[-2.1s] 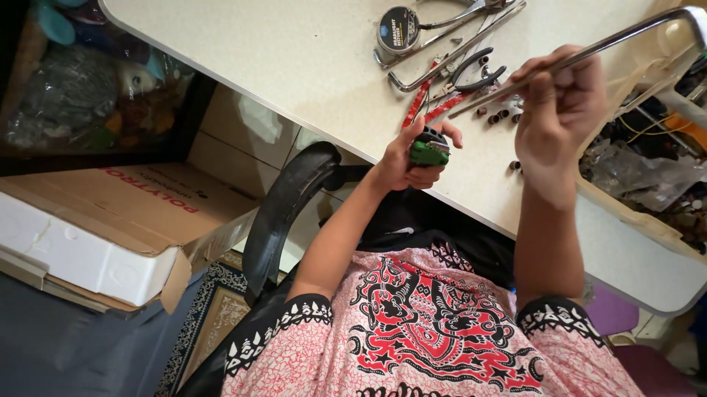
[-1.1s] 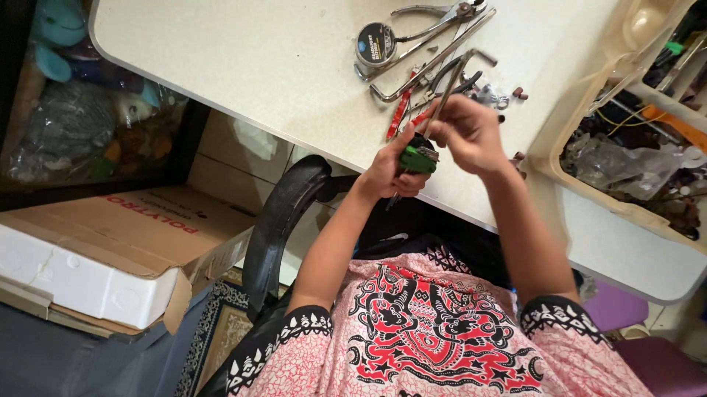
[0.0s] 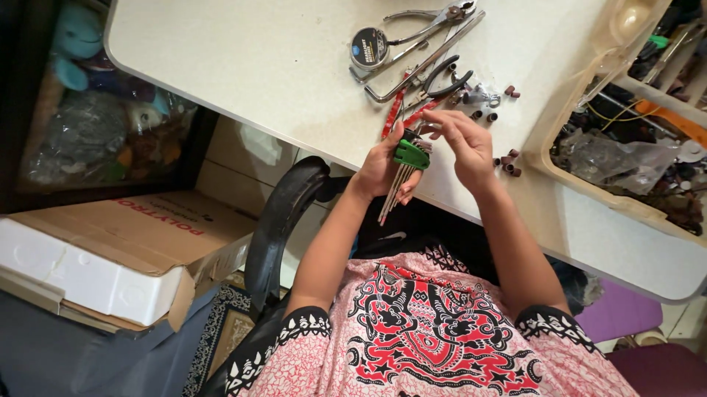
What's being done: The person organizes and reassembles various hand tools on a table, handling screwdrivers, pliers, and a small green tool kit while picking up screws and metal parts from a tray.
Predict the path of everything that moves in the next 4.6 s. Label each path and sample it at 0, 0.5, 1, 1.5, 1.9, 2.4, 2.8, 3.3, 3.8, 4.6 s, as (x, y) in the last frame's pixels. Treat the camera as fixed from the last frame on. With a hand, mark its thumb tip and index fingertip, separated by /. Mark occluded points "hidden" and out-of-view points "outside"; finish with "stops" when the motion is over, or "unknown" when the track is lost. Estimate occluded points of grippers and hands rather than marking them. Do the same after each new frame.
left hand: (396, 122)/(422, 168) (400, 121)/(435, 146) (401, 116)/(402, 169) (409, 114)/(397, 166) (415, 117)/(396, 165) (415, 116)/(396, 165) (417, 117)/(395, 168) (422, 120)/(400, 172) (418, 124)/(399, 175) (388, 117)/(384, 174)
right hand: (448, 124)/(428, 114) (444, 139)/(428, 127) (447, 139)/(432, 124) (444, 140)/(434, 126) (445, 140)/(435, 128) (445, 142)/(437, 127) (444, 145)/(436, 130) (451, 149)/(438, 136) (454, 145)/(439, 142) (421, 164)/(425, 155)

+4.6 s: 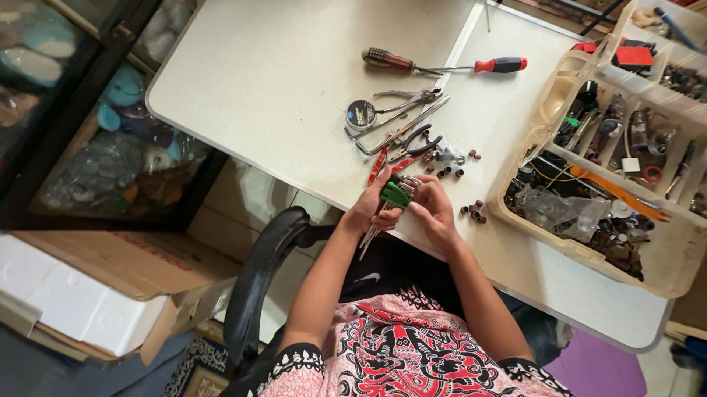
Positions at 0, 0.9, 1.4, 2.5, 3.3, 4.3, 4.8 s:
green hex key holder with keys: (394, 195) (411, 184) (436, 182) (451, 183) (428, 187) (432, 203) (439, 201)
left hand: (384, 164)/(380, 210) (380, 169)/(418, 161) (488, 236)/(493, 217) (539, 278)/(558, 264) (420, 176)/(424, 161) (397, 175)/(399, 158) (357, 149)/(356, 140)
right hand: (412, 204)/(415, 197) (410, 222)/(432, 175) (428, 208)/(442, 184) (441, 210)/(445, 179) (434, 196)/(437, 174) (447, 202)/(429, 195) (453, 199)/(436, 192)

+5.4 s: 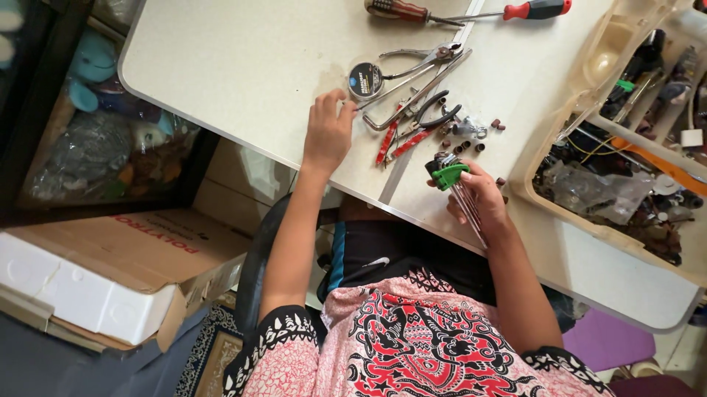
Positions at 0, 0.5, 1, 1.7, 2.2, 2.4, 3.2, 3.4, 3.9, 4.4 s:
green hex key holder with keys: (449, 175) (449, 174) (450, 175) (456, 178) (448, 188) (450, 197) (445, 194) (447, 193) (451, 188) (475, 204)
thin steel hex key: (391, 90) (358, 102) (367, 126) (385, 158) (372, 168) (381, 169) (388, 142) (395, 148) (399, 141) (414, 165)
left hand: (356, 113)/(352, 107) (318, 103)/(321, 105) (305, 107)/(313, 113) (350, 122)/(352, 114) (340, 115)/(343, 111) (352, 100)/(353, 106) (305, 80)/(346, 114) (328, 74)/(356, 118) (331, 78)/(342, 117) (338, 91)/(347, 135)
right hand: (467, 173)/(446, 163) (461, 176)/(450, 165) (457, 179)/(449, 151) (458, 176)/(464, 147) (450, 191)/(446, 163) (448, 203)/(463, 142) (447, 202)/(444, 147) (448, 202)/(446, 146) (455, 197)/(444, 173) (474, 217)/(463, 189)

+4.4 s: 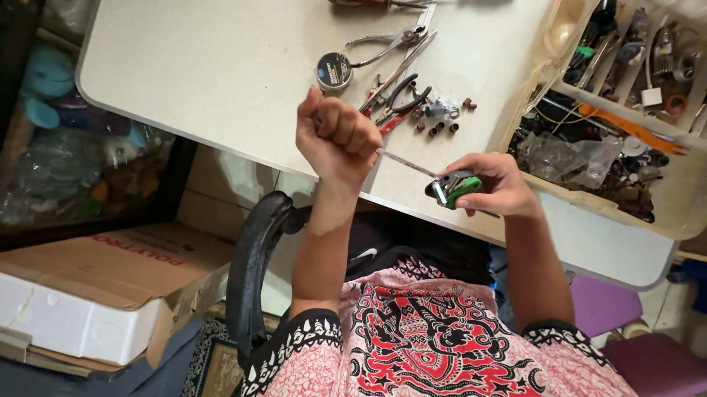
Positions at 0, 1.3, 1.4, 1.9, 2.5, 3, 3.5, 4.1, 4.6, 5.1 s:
green hex key holder with keys: (458, 190) (445, 188) (445, 188) (431, 181) (404, 180) (407, 175) (413, 176) (423, 171) (412, 174) (406, 176)
left hand: (309, 87)/(324, 131) (334, 90)/(341, 131) (342, 90)/(347, 130) (370, 102)/(390, 130) (373, 125)/(388, 113) (403, 139)/(409, 126) (406, 148)/(401, 132) (408, 151)/(417, 133) (403, 146)/(403, 130) (401, 151)/(399, 157)
right hand: (459, 202)/(446, 176) (449, 199)/(436, 178) (448, 196)/(436, 175) (433, 189)/(423, 170) (409, 184)/(394, 172) (410, 176)/(398, 169) (414, 178)/(406, 167) (427, 165)/(417, 157) (412, 175)/(405, 158) (404, 176)/(401, 161)

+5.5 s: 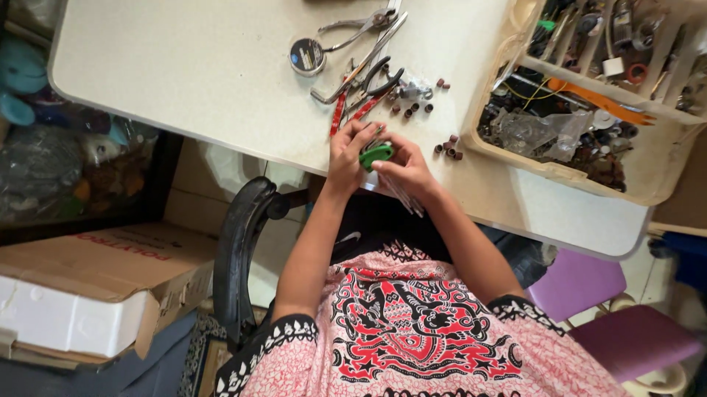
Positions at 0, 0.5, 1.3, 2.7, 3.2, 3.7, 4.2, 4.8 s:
green hex key holder with keys: (377, 157) (390, 153) (396, 160) (403, 149) (406, 154) stops
left hand: (369, 129)/(368, 134) (378, 115)/(385, 117) (404, 132)/(398, 136) (394, 136)/(400, 124) (405, 150)/(410, 138) (399, 161)/(405, 141) (402, 164)/(403, 150) (411, 152)/(411, 145)
right hand: (376, 165)/(373, 142) (400, 163)/(389, 149) (406, 168)/(396, 164) (407, 158)/(401, 151) (408, 165)/(404, 155) (408, 167)/(407, 164) (412, 169)/(410, 162) (413, 168)/(410, 157)

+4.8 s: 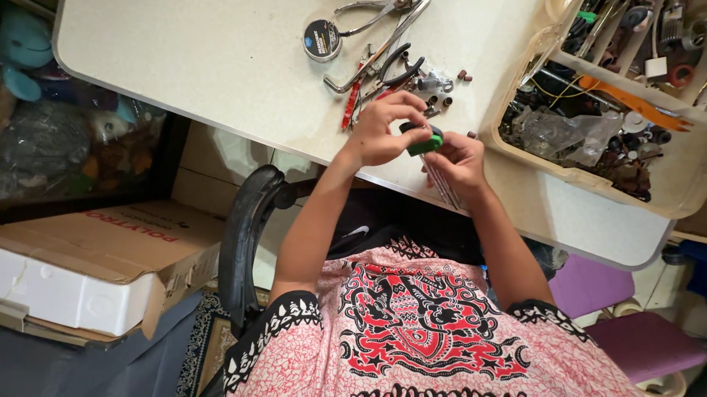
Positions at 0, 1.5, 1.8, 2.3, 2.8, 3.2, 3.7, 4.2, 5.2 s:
green hex key holder with keys: (424, 141) (425, 150) (419, 156) (421, 157) (432, 152) (435, 152) (436, 154) (439, 151) (439, 170)
large steel hex key: (380, 50) (380, 50) (380, 50) (380, 50) (380, 50) (383, 52) (375, 61) (349, 84) (346, 109)
left hand: (428, 138)/(428, 130) (433, 140)/(424, 133) (421, 151)/(422, 142) (429, 144)/(429, 138) (408, 118)/(412, 104) (353, 92)/(347, 80) (333, 75)/(337, 75) (264, 71)/(263, 57) (278, 47)/(291, 40)
right hand: (428, 155)/(425, 143) (423, 161)/(421, 155) (420, 165)/(422, 160) (421, 163)/(423, 156) (437, 156)/(433, 152) (441, 157)/(435, 152) (443, 158)/(437, 153) (445, 156)/(439, 152) (448, 174)/(436, 165)

